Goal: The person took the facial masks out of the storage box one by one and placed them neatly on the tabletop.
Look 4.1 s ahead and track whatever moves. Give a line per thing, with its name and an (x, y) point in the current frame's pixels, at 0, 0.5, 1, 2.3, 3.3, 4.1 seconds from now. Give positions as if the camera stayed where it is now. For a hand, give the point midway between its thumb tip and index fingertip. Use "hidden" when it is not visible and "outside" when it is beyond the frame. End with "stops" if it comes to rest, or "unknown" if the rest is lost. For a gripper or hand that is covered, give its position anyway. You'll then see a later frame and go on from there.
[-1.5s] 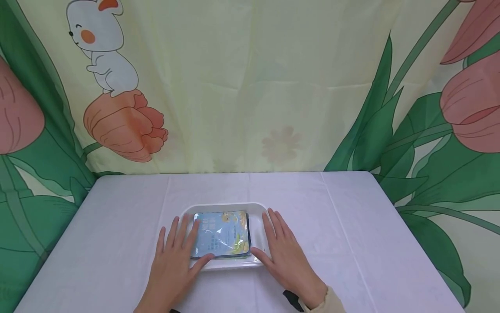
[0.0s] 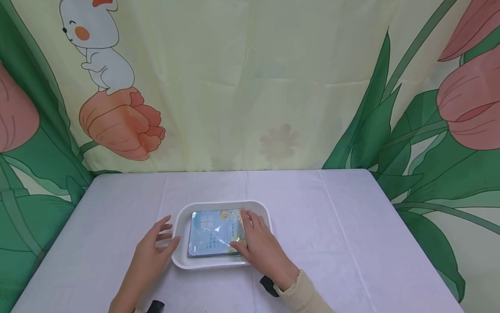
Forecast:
right hand: (238, 229) (237, 230) (238, 230) (243, 225) (244, 220) (242, 218)

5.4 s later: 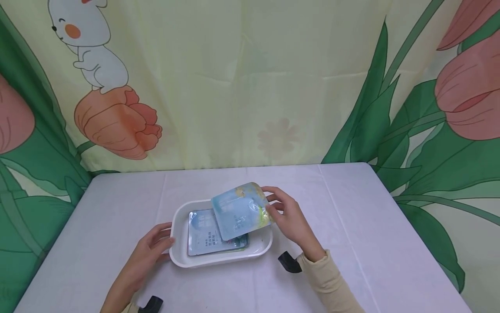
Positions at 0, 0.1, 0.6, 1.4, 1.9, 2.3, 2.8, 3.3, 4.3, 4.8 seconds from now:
light blue mask packet with yellow flowers: (241, 210) (248, 207) (259, 199) (277, 193) (287, 188) (292, 185) (290, 186) (285, 192) (281, 196) (281, 198)
right hand: (266, 199) (271, 197) (285, 192) (302, 188) (314, 184) (320, 180) (316, 181) (309, 187) (304, 191) (305, 195)

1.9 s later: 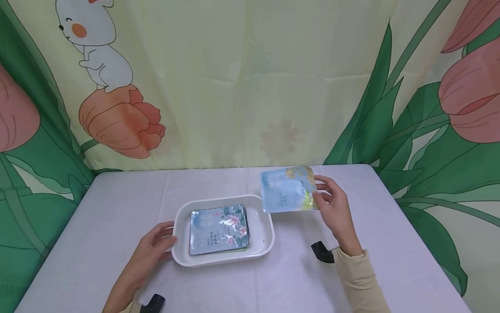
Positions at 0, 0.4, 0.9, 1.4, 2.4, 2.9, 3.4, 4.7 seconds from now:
light blue mask packet with yellow flowers: (289, 189) (295, 185) (293, 187) (287, 193) (283, 197) stops
right hand: (317, 185) (322, 181) (319, 182) (312, 188) (307, 192) (307, 196) (309, 196) (299, 193)

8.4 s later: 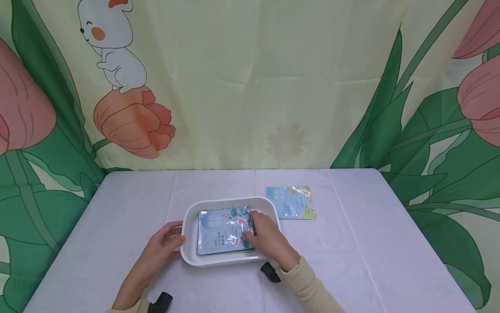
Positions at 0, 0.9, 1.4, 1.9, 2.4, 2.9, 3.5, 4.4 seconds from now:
right hand: (248, 225) (247, 226) (248, 222) (247, 220) (248, 222) (244, 224) (243, 221) (251, 212)

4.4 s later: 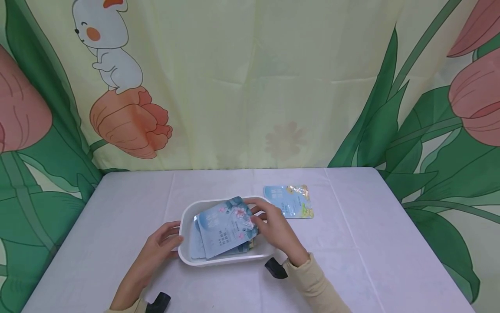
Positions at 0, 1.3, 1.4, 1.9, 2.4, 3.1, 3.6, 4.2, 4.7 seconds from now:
blue mask packet with pink flowers: (227, 227) (249, 210) (252, 209) (264, 205) (277, 201) (291, 197) (304, 191) (319, 189) (328, 191)
right hand: (249, 212) (272, 198) (274, 198) (287, 195) (301, 191) (317, 187) (331, 183) (347, 181) (357, 182)

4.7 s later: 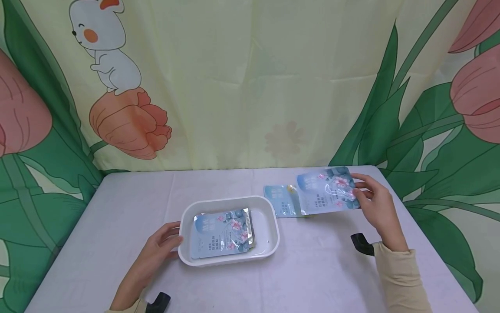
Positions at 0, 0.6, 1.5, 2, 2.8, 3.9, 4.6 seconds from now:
blue mask packet with pink flowers: (328, 190) (335, 193) (338, 195) (337, 197) (335, 198) stops
right hand: (357, 181) (364, 185) (366, 188) (364, 192) (360, 199) (346, 192) (325, 191)

